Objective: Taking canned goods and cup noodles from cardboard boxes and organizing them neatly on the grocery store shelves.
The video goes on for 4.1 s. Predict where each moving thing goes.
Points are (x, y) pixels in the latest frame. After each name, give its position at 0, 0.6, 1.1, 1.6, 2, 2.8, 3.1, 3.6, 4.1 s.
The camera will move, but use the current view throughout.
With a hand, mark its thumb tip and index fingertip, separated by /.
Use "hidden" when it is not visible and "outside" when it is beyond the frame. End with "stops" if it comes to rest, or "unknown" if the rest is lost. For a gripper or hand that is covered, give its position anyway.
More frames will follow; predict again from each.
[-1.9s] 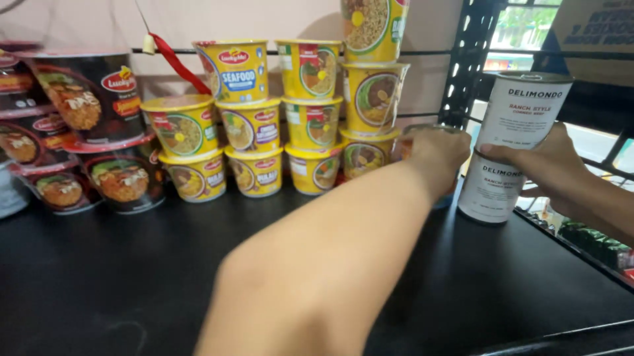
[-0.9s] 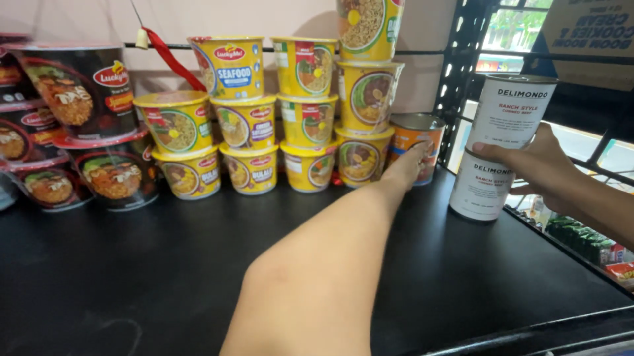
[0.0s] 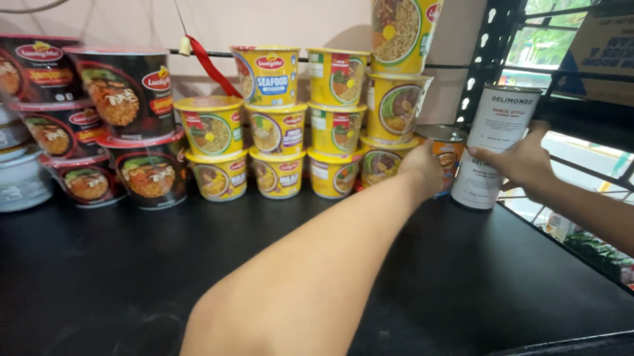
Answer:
stacked pair of white Delimondo cans: (491, 148) (487, 149) (495, 146) (589, 204) (589, 204) hidden hidden hidden hidden
tall orange and blue can: (442, 160) (438, 161) (447, 161) (487, 212) (487, 212) hidden hidden hidden hidden
left hand: (426, 188)/(425, 179) (432, 190)/(430, 183) (430, 172)/(430, 161) (507, 137)/(499, 141) outside unknown
right hand: (472, 153)/(514, 137) (466, 161)/(519, 129) (472, 166)/(520, 135) (533, 139)/(546, 121) outside unknown

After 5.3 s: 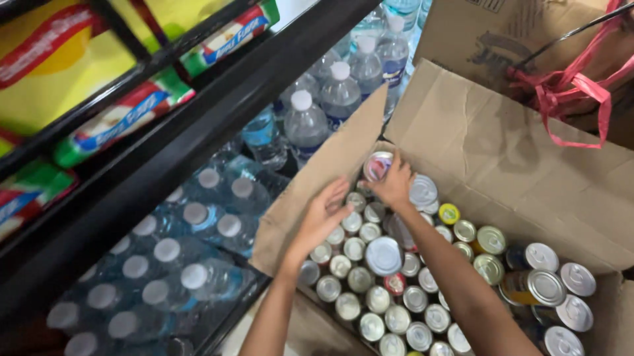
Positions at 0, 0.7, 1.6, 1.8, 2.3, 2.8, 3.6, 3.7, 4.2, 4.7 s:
short orange and blue luncheon meat can: (379, 168) (362, 200) (342, 197) (389, 232) hidden hidden hidden hidden hidden hidden
white and yellow Century tuna can: (421, 191) hidden (449, 197) (570, 227) hidden hidden hidden hidden hidden hidden
left hand: (350, 206)/(346, 181) (368, 218)/(350, 161) (294, 188)/(327, 157) (308, 224)/(386, 169) unknown
right hand: (364, 185)/(401, 149) (378, 210)/(371, 162) (481, 198)/(441, 176) outside/(525, 177) unknown

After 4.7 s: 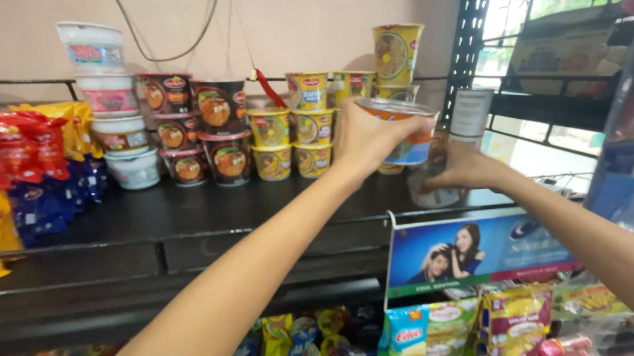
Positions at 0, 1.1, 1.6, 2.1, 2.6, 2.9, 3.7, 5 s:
short orange and blue luncheon meat can: (401, 133) (411, 110) (420, 106) (421, 115) (420, 119) (422, 120) (423, 123) (428, 121)
white and yellow Century tuna can: (434, 185) (415, 192) stops
left hand: (431, 121)/(389, 104) (425, 103)/(403, 105) (390, 129)/(384, 103) (387, 127)/(402, 111) (388, 121)/(400, 95) (388, 124)/(395, 107) (382, 122)/(385, 113) (382, 121)/(386, 114)
right hand: (422, 190)/(431, 162) (417, 143)/(404, 103) (433, 126)/(437, 100) (430, 132)/(433, 107) (432, 135)/(431, 110) (435, 130)/(432, 114) (438, 122)/(435, 117) (440, 113)/(436, 112)

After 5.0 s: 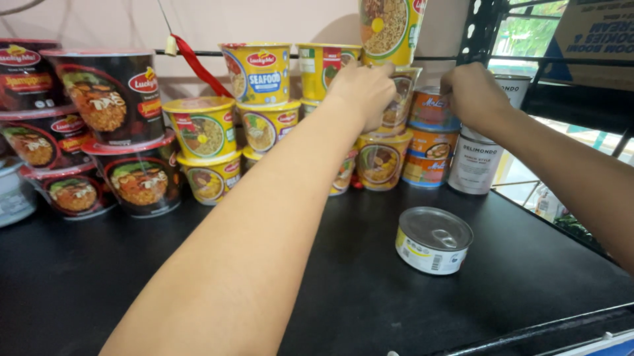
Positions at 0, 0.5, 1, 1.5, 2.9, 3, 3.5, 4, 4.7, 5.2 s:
white and yellow Century tuna can: (433, 241) (429, 242) (429, 202) (428, 189) hidden hidden hidden hidden hidden hidden
left hand: (370, 110)/(375, 99) (370, 114)/(375, 97) (394, 137)/(398, 125) (390, 187)/(398, 179) outside unknown
right hand: (452, 97)/(445, 95) (464, 265)/(400, 212) (423, 200)/(433, 187) (446, 200)/(429, 179) outside outside unknown

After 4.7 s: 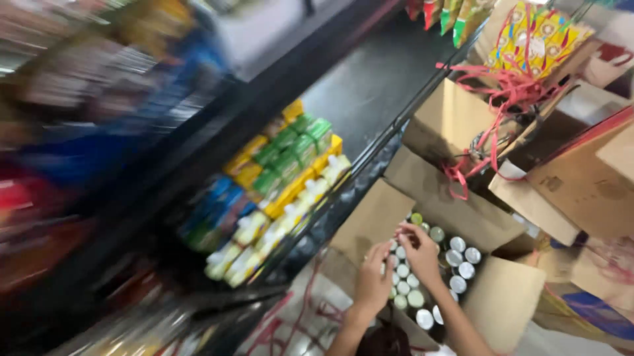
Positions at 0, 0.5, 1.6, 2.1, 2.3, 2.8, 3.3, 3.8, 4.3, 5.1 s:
white and yellow Century tuna can: hidden hidden (390, 190) (370, 202) (364, 197) (350, 191) (356, 191) (386, 195) (472, 208) hidden
white and green Century tuna can: hidden hidden (371, 216) (371, 216) (371, 216) (374, 213) (394, 201) (430, 178) outside hidden
left hand: (389, 258)/(391, 244) (391, 256)/(390, 242) (353, 194)/(339, 177) (370, 208)/(372, 192) (357, 194)/(363, 186) (334, 185)/(352, 189) (336, 182)/(358, 176) (364, 180)/(395, 179) (416, 188)/(481, 175) unknown
right hand: (401, 235)/(402, 224) (394, 221)/(396, 213) (387, 196)/(400, 184) (382, 196)/(376, 195) (389, 197)/(384, 196) (375, 227)/(378, 207) (413, 206)/(393, 193) (454, 190)/(423, 162) (619, 165)/(500, 120) unknown

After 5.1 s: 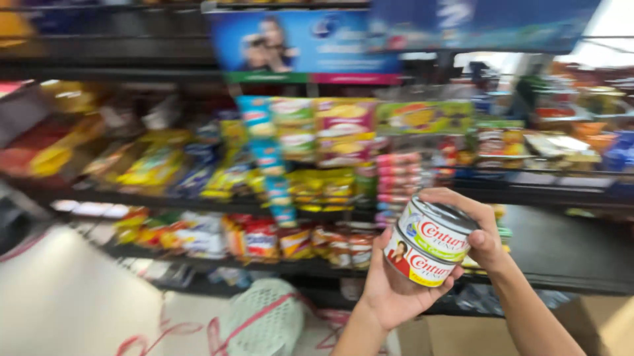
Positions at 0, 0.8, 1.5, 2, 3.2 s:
white and yellow Century tuna can: (420, 260) (177, 226) (140, 102) outside (347, 11)
white and green Century tuna can: (437, 228) (131, 193) (79, 53) outside outside
left hand: (384, 227)/(445, 234) (148, 205)/(198, 185) (114, 89)/(153, 73) outside (358, 16)/(359, 7)
right hand: (476, 236)/(428, 202) (183, 190)/(181, 170) (136, 122)/(109, 45) outside (335, 21)/outside

